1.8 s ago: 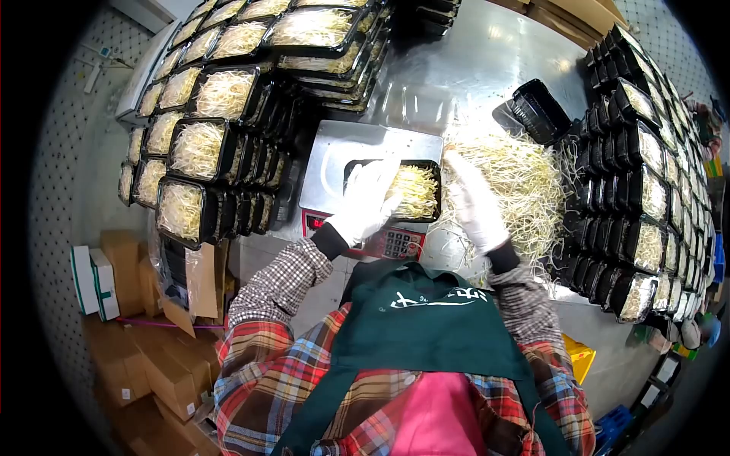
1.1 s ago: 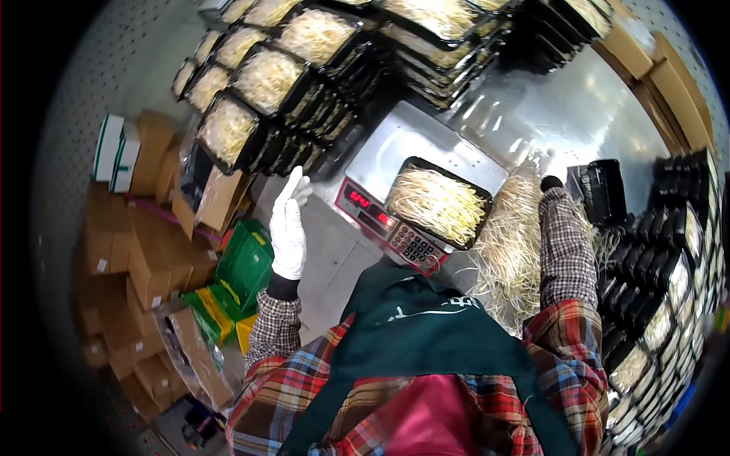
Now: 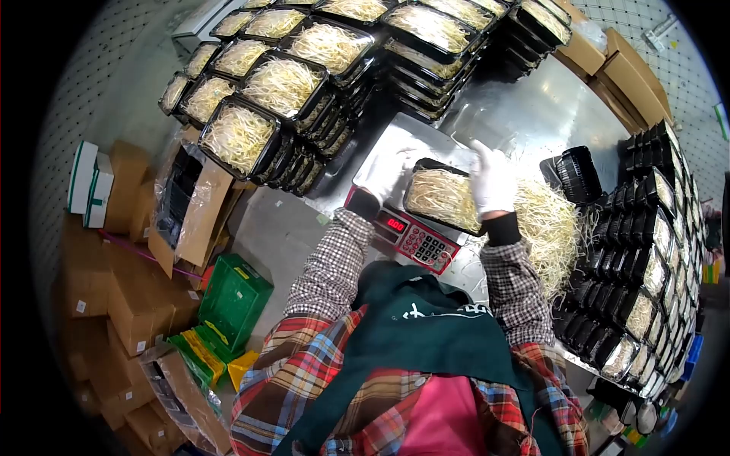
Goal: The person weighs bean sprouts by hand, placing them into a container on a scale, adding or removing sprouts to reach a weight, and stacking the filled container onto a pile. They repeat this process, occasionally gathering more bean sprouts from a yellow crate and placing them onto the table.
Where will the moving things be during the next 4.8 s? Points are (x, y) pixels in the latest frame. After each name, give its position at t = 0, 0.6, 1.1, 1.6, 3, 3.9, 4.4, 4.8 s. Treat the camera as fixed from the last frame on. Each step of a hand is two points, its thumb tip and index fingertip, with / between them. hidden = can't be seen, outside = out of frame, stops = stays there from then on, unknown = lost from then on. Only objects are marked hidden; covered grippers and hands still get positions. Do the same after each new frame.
black plastic tray of bean sprouts: (445, 197) (449, 204) (447, 204) (526, 123) (507, 80) stops
black plastic tray: (577, 174) (577, 174) (577, 174) (577, 174) (498, 170) (437, 193) stops
left hand: (408, 155)/(419, 148) (426, 169)/(432, 164) (415, 210)/(408, 208) (470, 165)/(462, 136) (468, 218)/(489, 164) (526, 196)/(531, 177) (522, 246)/(541, 198) (510, 246)/(529, 222)
right hand: (475, 158)/(475, 144) (489, 193)/(487, 188) (473, 237)/(480, 231) (544, 155)/(542, 152) (511, 200)/(507, 196) (549, 223)/(560, 188) (541, 255)/(561, 209) (538, 265)/(555, 229)

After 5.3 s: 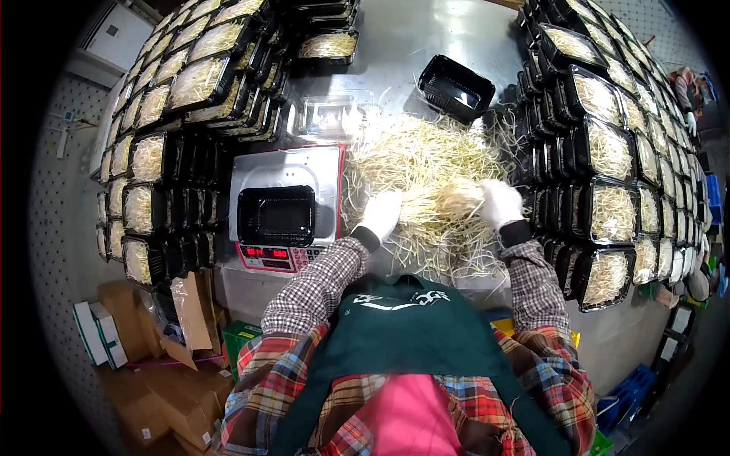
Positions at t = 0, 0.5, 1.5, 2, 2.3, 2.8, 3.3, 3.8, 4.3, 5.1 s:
black plastic tray: (276, 215) (276, 215) (276, 215) (276, 215) (276, 215) (276, 215) (276, 215) (284, 192) (323, 193) (281, 211)
bunch of bean sprouts: (456, 201) (400, 210) (419, 210) (464, 200) (403, 192) (375, 199) (375, 193) (428, 157) (326, 187) (287, 207)
left hand: (394, 204)/(398, 192) (407, 237)/(386, 178) (391, 213)/(394, 198) (391, 216)/(399, 203) (378, 235)/(375, 207) (376, 220)/(383, 217) (293, 240)/(289, 215) (250, 194)/(251, 175) (308, 194)/(307, 174) (271, 215)/(249, 181)
right hand: (490, 201)/(486, 193) (415, 235)/(402, 182) (445, 203)/(432, 179) (483, 205)/(485, 196) (432, 186)/(418, 166) (390, 242)/(377, 186) (390, 210)/(386, 167) (432, 191)/(421, 139) (307, 196)/(297, 183) (288, 225)/(265, 192)

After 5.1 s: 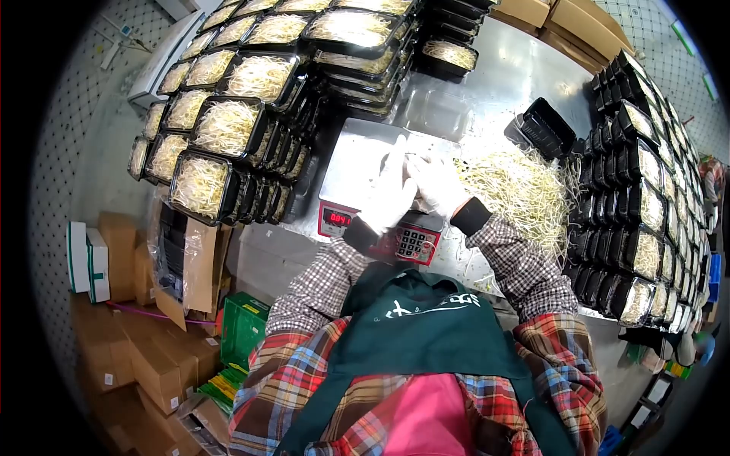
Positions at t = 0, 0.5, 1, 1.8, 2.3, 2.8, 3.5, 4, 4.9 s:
bunch of bean sprouts: (427, 180) (434, 184) (435, 185) (435, 184) (439, 186) (443, 188) (425, 184) (427, 183) (431, 186)
left hand: (410, 182)/(401, 142) (418, 183)/(417, 158) (405, 178)/(413, 159) (413, 203)/(431, 155) (432, 200)/(436, 154) (434, 198)/(442, 165) (395, 195)/(406, 139) (424, 189)/(430, 159) (413, 188)/(420, 154)
right hand: (411, 199)/(404, 159) (460, 179)/(461, 177) (543, 167)/(532, 154) (453, 199)/(449, 158) (457, 210)/(463, 167) (512, 197)/(512, 194) (454, 202)/(452, 154) (435, 186)/(440, 166) (454, 193)/(462, 156)

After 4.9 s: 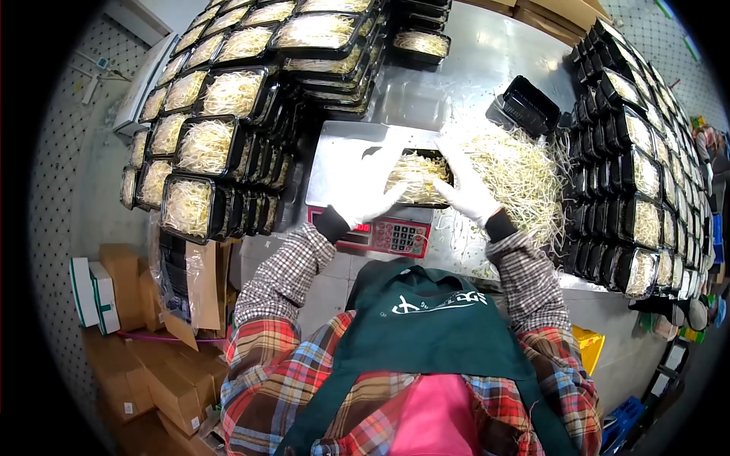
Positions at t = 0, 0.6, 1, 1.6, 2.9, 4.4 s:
black plastic tray: (408, 178) (407, 179) (407, 179) (407, 179) (427, 149) (425, 31)
black plastic tray: (530, 106) (530, 106) (530, 106) (530, 106) (530, 106) (453, 126)
bunch of bean sprouts: (413, 178) (412, 178) (412, 178) (412, 178) (427, 147) (426, 29)
left hand: (394, 182)/(397, 147) (372, 169)/(374, 145) (269, 226)/(264, 210) (410, 163)/(415, 152) (390, 164)/(383, 154) (452, 171)/(464, 123)
right hand: (436, 183)/(440, 144) (468, 105)/(477, 101) (469, 97)/(470, 103) (470, 171)/(464, 163) (460, 172)/(464, 173) (489, 151)/(483, 148)

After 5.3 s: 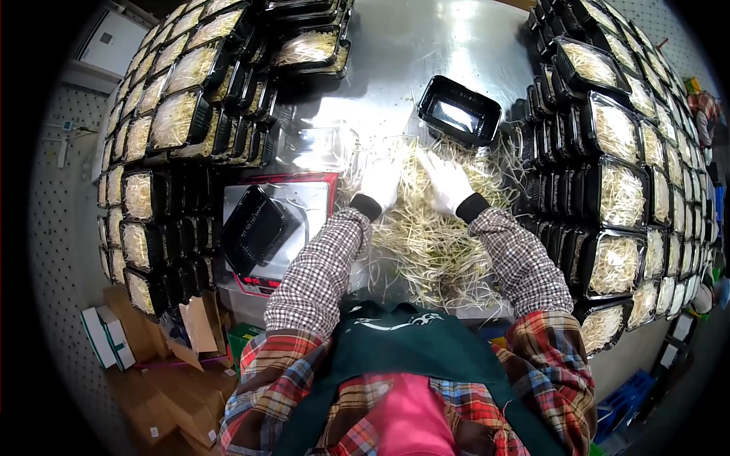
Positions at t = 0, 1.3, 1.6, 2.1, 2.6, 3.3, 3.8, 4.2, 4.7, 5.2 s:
black plastic tray: (254, 229) (254, 229) (254, 229) (254, 229) (254, 229) (254, 229) (254, 229) (254, 229) (266, 211) (312, 228)
bunch of bean sprouts: (412, 177) (421, 197) (391, 209) (398, 218) (409, 231) (377, 223) (365, 228) (366, 223) (417, 195) (298, 240)
left hand: (392, 189)/(399, 153) (375, 190)/(374, 170) (400, 231)/(381, 183) (381, 228)/(380, 197) (384, 231)/(386, 223) (374, 277)/(371, 266) (375, 245)/(383, 244) (258, 283)/(253, 268) (235, 232)/(222, 203) (278, 240)/(273, 217)
right hand: (435, 200)/(426, 148) (462, 197)/(455, 173) (407, 223)/(389, 181) (422, 216)/(405, 179) (439, 223)/(412, 191) (399, 230)/(387, 184) (384, 263)/(369, 205) (386, 236)/(375, 187) (424, 230)/(413, 160) (276, 251)/(264, 238)

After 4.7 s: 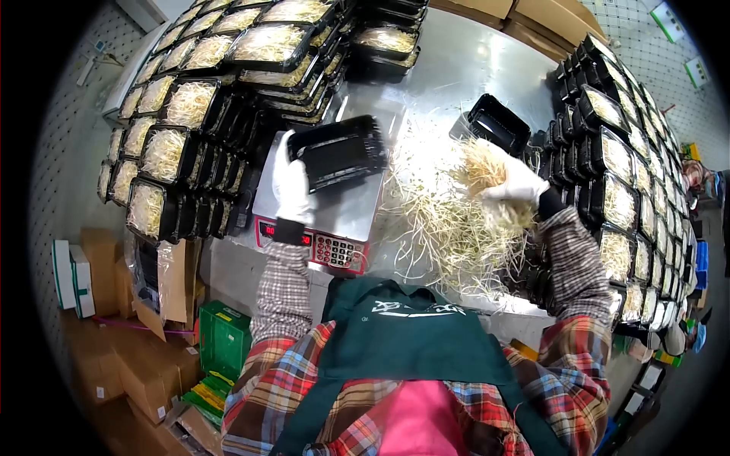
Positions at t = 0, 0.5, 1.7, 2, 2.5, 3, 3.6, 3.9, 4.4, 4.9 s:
black plastic tray: (336, 153) (367, 185) (343, 190) (339, 193) (330, 194) (338, 191) (334, 194) (331, 195) (336, 192) (330, 194)
bunch of bean sprouts: (481, 166) (370, 182) (356, 189) (351, 191) (330, 194) (352, 190) (345, 193) (331, 195) (336, 191) (330, 194)
left hand: (300, 162)/(296, 130) (335, 185)/(333, 165) (348, 194)/(340, 162) (331, 197)/(336, 166) (278, 151)/(266, 121) (347, 199)/(352, 170) (325, 205)/(337, 166) (294, 169)/(295, 138) (345, 207)/(345, 167) (288, 204)/(284, 157)
right hand: (484, 195)/(480, 141) (338, 191)/(331, 174) (387, 177)/(388, 175) (469, 165)/(466, 158) (353, 170)/(348, 163) (375, 180)/(371, 155) (467, 164)/(466, 161) (371, 176)/(357, 163) (350, 197)/(348, 172) (437, 198)/(440, 161)

